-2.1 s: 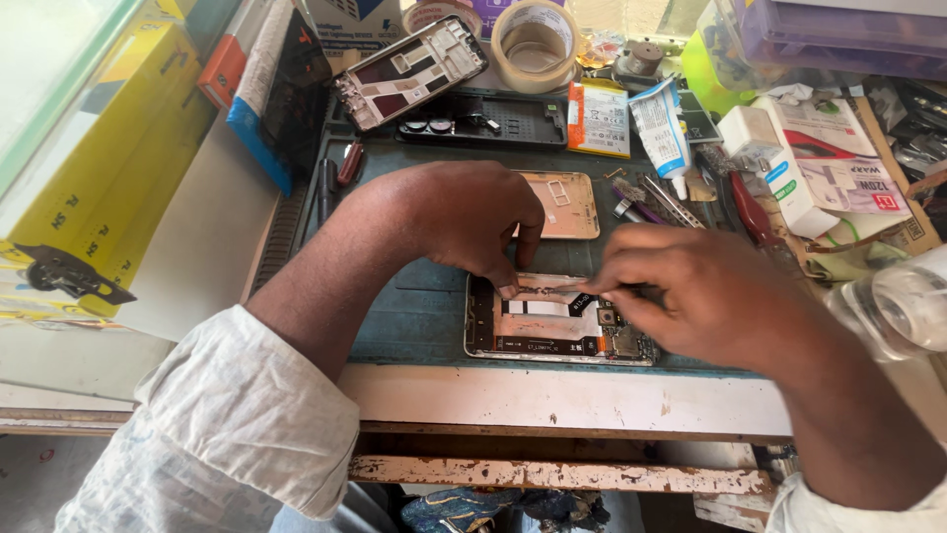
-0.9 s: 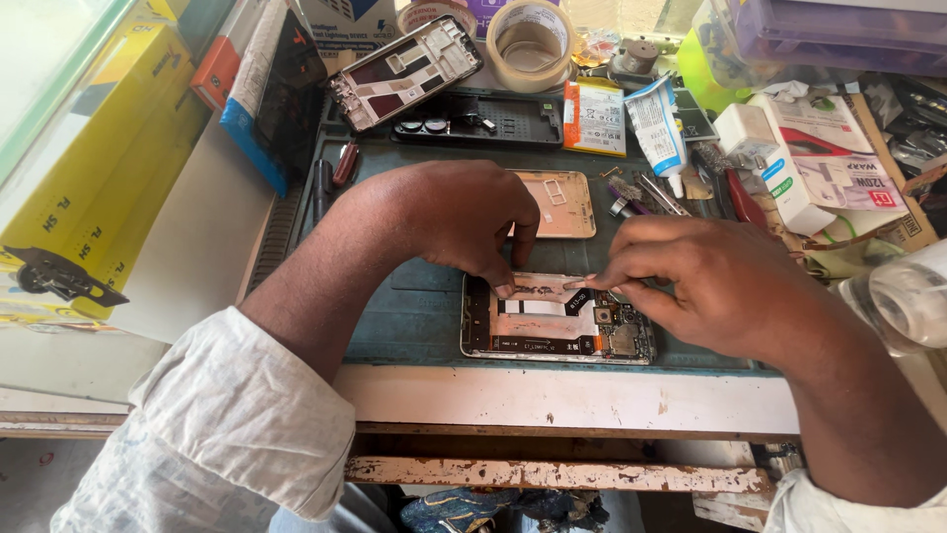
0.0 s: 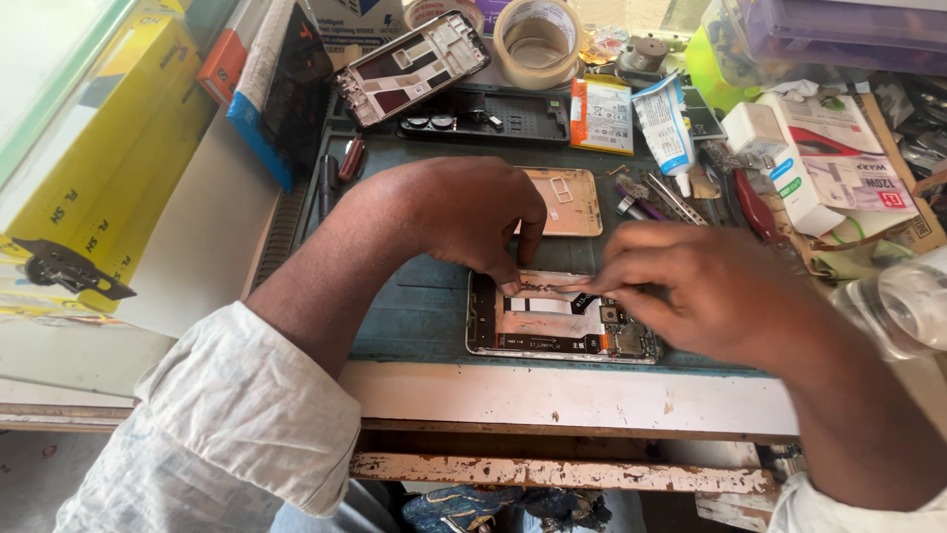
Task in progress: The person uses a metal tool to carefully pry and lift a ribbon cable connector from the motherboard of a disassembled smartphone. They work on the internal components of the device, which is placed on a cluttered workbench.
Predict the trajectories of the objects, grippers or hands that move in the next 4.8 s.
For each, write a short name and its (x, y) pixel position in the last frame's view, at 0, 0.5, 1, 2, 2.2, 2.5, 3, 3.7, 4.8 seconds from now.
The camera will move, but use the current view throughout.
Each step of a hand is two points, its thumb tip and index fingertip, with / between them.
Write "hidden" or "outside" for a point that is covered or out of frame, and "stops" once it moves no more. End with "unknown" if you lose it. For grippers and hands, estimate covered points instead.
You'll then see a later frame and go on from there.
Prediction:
metal pry tool: (571, 287) (557, 290) (568, 289) (573, 288) (550, 290) (555, 290) (561, 288) (562, 288) (542, 288)
right hand: (611, 304)/(602, 291) (600, 302)/(591, 291) (612, 303)/(593, 288) (619, 301)/(596, 290) (599, 304)/(586, 297) (600, 305)/(586, 296) (604, 302)/(585, 295) (598, 300)/(584, 295) (584, 306)/(570, 297)

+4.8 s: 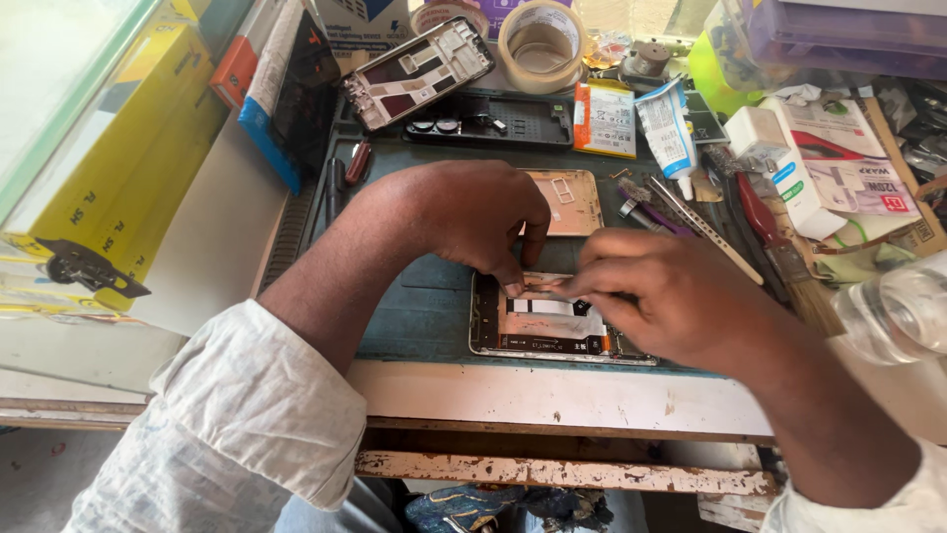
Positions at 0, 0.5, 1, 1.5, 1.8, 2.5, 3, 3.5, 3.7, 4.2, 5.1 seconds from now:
metal pry tool: (547, 289) (563, 291) (547, 287) (556, 292) (560, 292) (583, 245) (584, 241) (551, 286) (549, 285) (564, 286) (555, 287)
left hand: (512, 299)/(518, 262) (516, 297)/(523, 261) (512, 296)/(518, 264) (512, 300)/(517, 264) (514, 299)/(520, 265) (565, 252)/(535, 245) (516, 257)/(493, 239) (487, 283)/(483, 256) stops
right hand: (588, 307)/(575, 297) (608, 305)/(583, 294) (587, 307)/(572, 295) (594, 306)/(579, 299) (605, 305)/(574, 296) (604, 265)/(596, 245) (620, 260)/(605, 244) (595, 299)/(579, 290) (593, 301)/(575, 289) (605, 301)/(587, 289) (601, 301)/(587, 291)

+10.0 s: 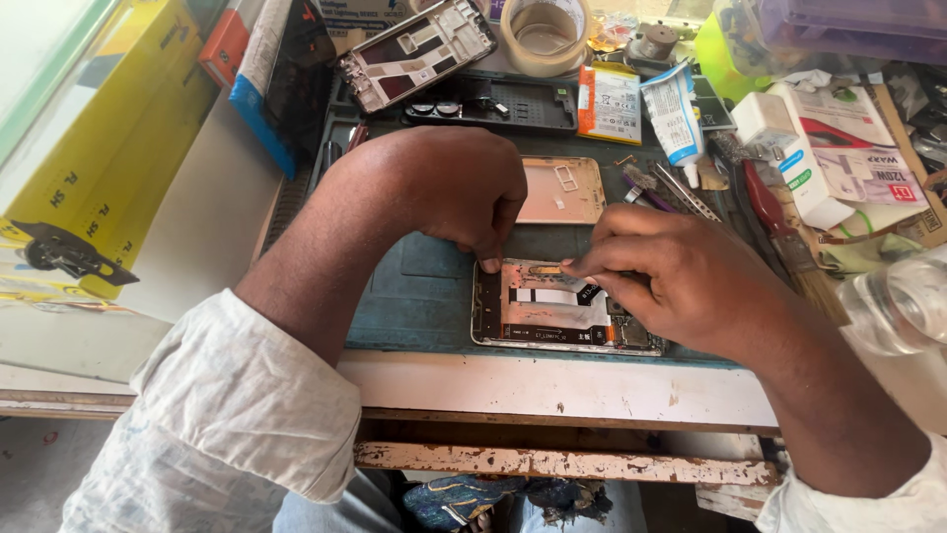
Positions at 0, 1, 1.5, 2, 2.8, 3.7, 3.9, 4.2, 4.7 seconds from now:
metal pry tool: (555, 271) (554, 272) (548, 273) (559, 276) (545, 279) (573, 271) (575, 275) (573, 274) (562, 277)
right hand: (594, 285)/(583, 275) (596, 285)/(586, 277) (589, 289)/(583, 282) (594, 291)/(582, 282) (588, 296)/(576, 287) (603, 289)/(593, 276) (609, 289)/(596, 275) (614, 290)/(599, 278) (605, 290)/(594, 279)

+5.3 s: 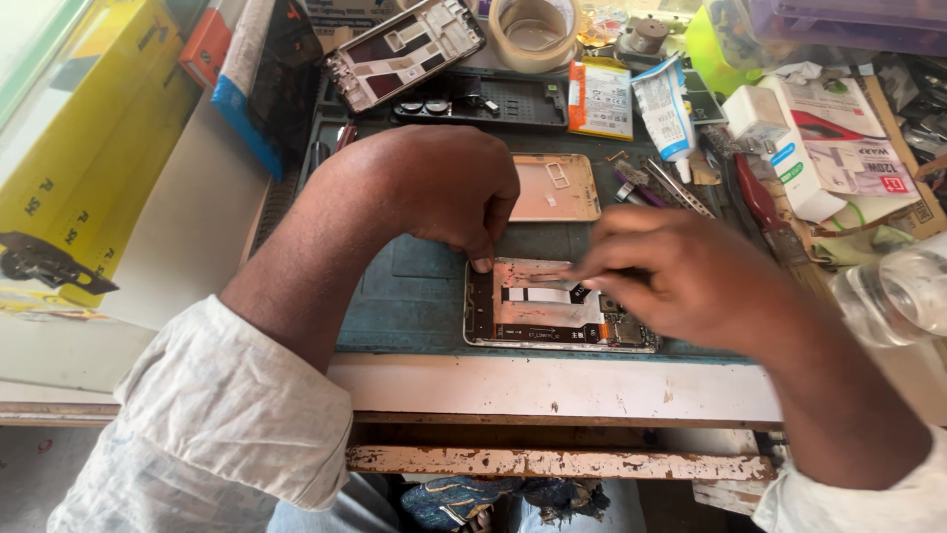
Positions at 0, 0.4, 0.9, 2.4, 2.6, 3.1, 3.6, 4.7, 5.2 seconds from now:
metal pry tool: (556, 275) (563, 273) (579, 272) (580, 267) (566, 270) (570, 272) (569, 273) (564, 277) (596, 254)
left hand: (482, 269)/(479, 242) (481, 269)/(479, 240) (482, 268)/(479, 241) (485, 271)/(482, 243) (484, 271)/(481, 243) (482, 270)/(480, 241) (485, 270)/(483, 241) (482, 271)/(480, 241) (501, 265)/(499, 242)
right hand: (593, 291)/(583, 278) (604, 289)/(593, 276) (613, 286)/(606, 275) (619, 277)/(601, 265) (609, 282)/(597, 270) (601, 284)/(592, 272) (607, 286)/(593, 274) (596, 292)/(590, 276) (621, 267)/(608, 253)

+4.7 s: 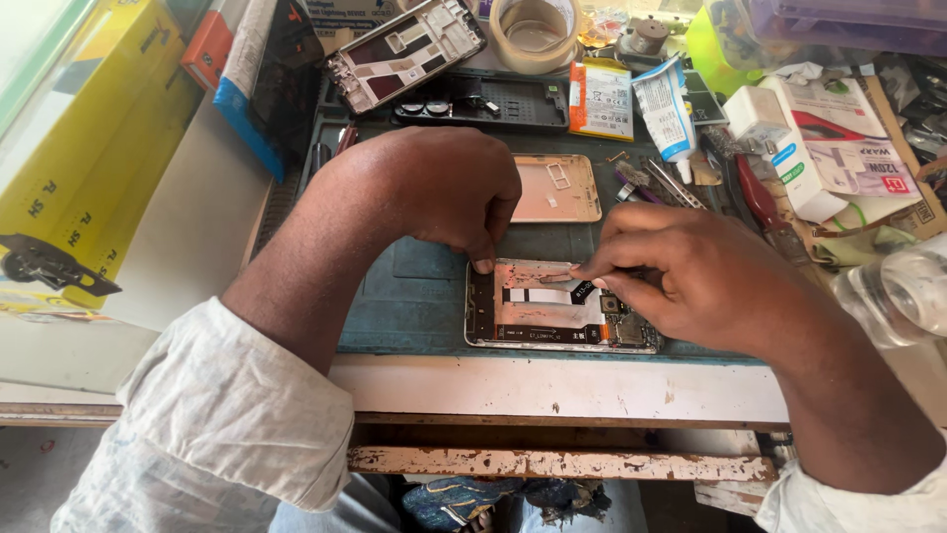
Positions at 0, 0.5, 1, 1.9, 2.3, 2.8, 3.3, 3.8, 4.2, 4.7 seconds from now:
metal pry tool: (565, 277) (598, 254) (643, 230) (624, 235) (629, 219) (720, 242) (715, 232) (724, 254) (712, 254) (707, 252)
left hand: (483, 271)/(480, 241) (502, 265)/(500, 241) (538, 273)/(527, 248) (545, 229)/(511, 219) (533, 216)/(520, 210) (530, 229)/(507, 210) (510, 276)/(493, 232) (502, 280)/(493, 237) stops
right hand: (597, 292)/(591, 276) (622, 267)/(610, 252) (633, 245)/(625, 228) (617, 256)/(610, 233) (621, 233)/(601, 202) (689, 196)/(699, 166) (627, 281)/(615, 267) (627, 295)/(623, 279) (620, 292)/(620, 277) (615, 290)/(618, 276)

